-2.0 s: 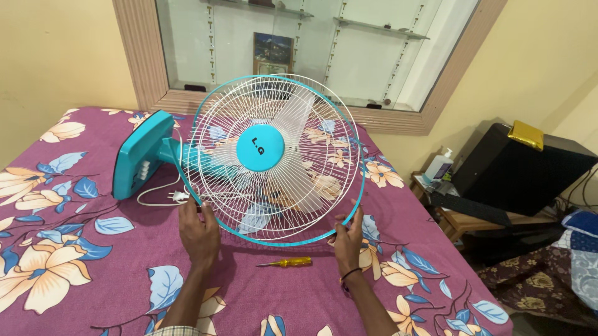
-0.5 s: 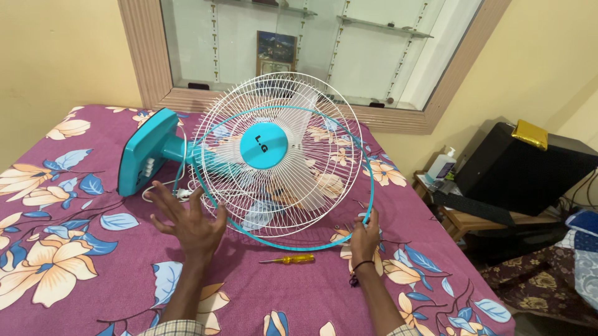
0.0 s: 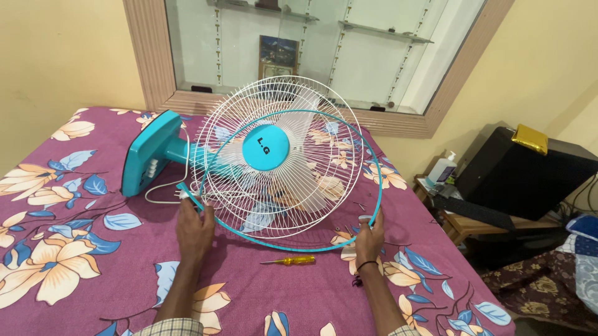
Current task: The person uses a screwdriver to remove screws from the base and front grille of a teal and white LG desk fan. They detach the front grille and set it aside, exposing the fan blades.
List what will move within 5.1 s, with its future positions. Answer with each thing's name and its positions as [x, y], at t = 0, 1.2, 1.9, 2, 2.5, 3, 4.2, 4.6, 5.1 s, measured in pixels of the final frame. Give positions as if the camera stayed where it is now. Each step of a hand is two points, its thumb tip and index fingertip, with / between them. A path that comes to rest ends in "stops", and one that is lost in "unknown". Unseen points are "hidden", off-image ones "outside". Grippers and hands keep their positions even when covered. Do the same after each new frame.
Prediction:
teal plastic grille rim ring: [292, 181] [302, 171] [400, 196] [413, 203] [409, 220] [371, 216] [364, 208] [369, 208] [364, 195]
left hand: [210, 204]/[198, 203] [214, 198]/[227, 203] [342, 225]/[338, 219] [355, 238]/[349, 230] [355, 243]/[341, 263] [351, 244]/[362, 263] [352, 266]/[329, 249] [352, 263]/[338, 247] [343, 254]/[340, 241]
right hand: [364, 221]/[378, 203] [371, 213]/[373, 208] [440, 248]/[448, 248] [452, 258]/[462, 257] [465, 256]/[471, 254] [407, 244]/[419, 240] [389, 237]/[404, 230] [358, 247]/[369, 251] [379, 238]/[388, 221]

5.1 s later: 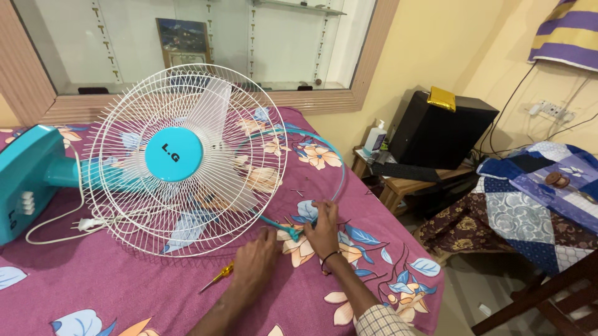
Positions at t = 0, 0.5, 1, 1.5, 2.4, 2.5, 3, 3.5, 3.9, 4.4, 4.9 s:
white wire front grille with teal LG cap: [174, 154] [174, 154] [174, 154] [174, 154] [174, 154] [174, 154] [176, 152] [190, 147] [191, 143] [203, 134] [205, 140]
left hand: [273, 247]/[268, 235] [277, 245]/[271, 238] [277, 245]/[274, 233] [276, 243]/[271, 234] [138, 218]/[129, 210] [129, 222]/[115, 212] [110, 215]/[78, 226] [135, 209]/[109, 224] [142, 205]/[114, 219] [158, 192]/[140, 196] [157, 198]/[136, 206]
right hand: [309, 222]/[314, 204] [309, 222]/[315, 215] [312, 229]/[315, 223] [301, 239]/[304, 223] [249, 213]/[250, 197] [242, 213]/[243, 197] [246, 188]/[281, 184] [266, 178]/[286, 190] [266, 168]/[278, 171] [275, 154]/[275, 156] [265, 176]/[274, 178]

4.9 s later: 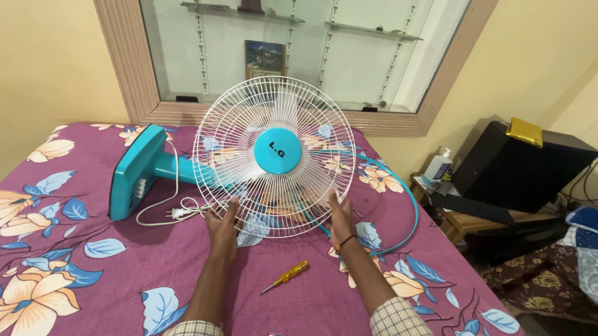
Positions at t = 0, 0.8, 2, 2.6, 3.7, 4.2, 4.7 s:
white wire front grille with teal LG cap: [278, 151] [279, 159] [267, 146] [363, 188] [291, 176] [264, 201] [273, 220]
yellow-handled screwdriver: [287, 275] [287, 275] [302, 256] [350, 222] [369, 227] [359, 237] [372, 249]
left hand: [236, 201]/[215, 205] [227, 205]/[212, 207] [201, 197]/[184, 187] [302, 238]/[291, 216] [276, 274]/[268, 230] [256, 222]/[242, 205] [262, 224]/[239, 198]
right hand: [333, 192]/[338, 195] [333, 213]/[337, 210] [306, 257]/[303, 256] [375, 211]/[354, 202] [356, 224]/[357, 219] [336, 251]/[346, 238] [351, 264]/[352, 249]

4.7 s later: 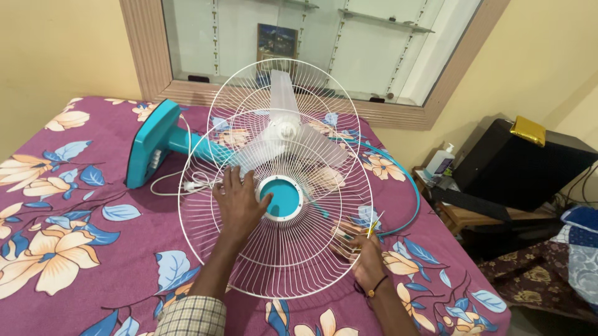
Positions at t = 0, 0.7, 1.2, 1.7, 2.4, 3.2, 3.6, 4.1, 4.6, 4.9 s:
yellow-handled screwdriver: [372, 229] [384, 206] [309, 193] [316, 177] [324, 186] [320, 192] [326, 191] [320, 195] stops
left hand: [270, 199]/[250, 174] [267, 197]/[247, 178] [266, 198]/[247, 179] [265, 198]/[245, 176] [280, 231]/[252, 174] [281, 233]/[257, 173] [275, 210]/[262, 172] [260, 192]/[259, 177] [257, 191]/[257, 183] [257, 190]/[257, 182]
right hand: [351, 241]/[353, 228] [365, 203]/[382, 207] [309, 198]/[313, 183] [314, 173]/[313, 174] [323, 184]/[325, 180] [322, 187]/[328, 178] [330, 186]/[337, 175] [321, 192]/[330, 180] [319, 193]/[327, 182] [318, 193]/[325, 182]

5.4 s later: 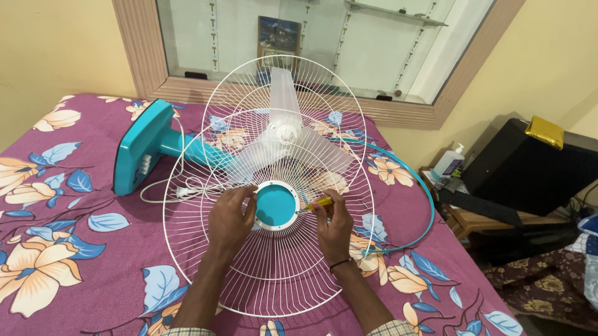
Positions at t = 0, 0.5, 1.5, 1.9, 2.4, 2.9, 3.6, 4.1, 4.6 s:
yellow-handled screwdriver: [318, 203] [316, 203] [303, 197] [299, 199] [330, 195] [324, 200] [320, 200] [319, 200] [310, 201]
right hand: [315, 204]/[324, 191] [316, 203]/[325, 189] [300, 197]/[299, 184] [301, 208]/[291, 194] [330, 185]/[341, 182] [318, 193]/[331, 188] [314, 198]/[326, 186] [315, 198]/[324, 185] [306, 202]/[311, 180]

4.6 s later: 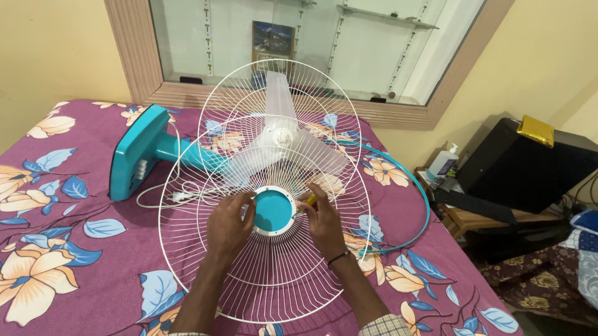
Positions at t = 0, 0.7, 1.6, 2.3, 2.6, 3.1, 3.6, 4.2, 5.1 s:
yellow-handled screwdriver: [307, 203] [330, 197] [320, 204] [303, 206] [300, 207] [326, 204] [321, 206] [308, 204] [324, 204]
right hand: [303, 204]/[308, 182] [328, 194]/[341, 184] [315, 200]/[330, 193] [296, 210]/[301, 194] [298, 211]/[293, 197] [322, 196]/[336, 195] [315, 199]/[329, 197] [302, 207]/[311, 183] [317, 199]/[331, 197]

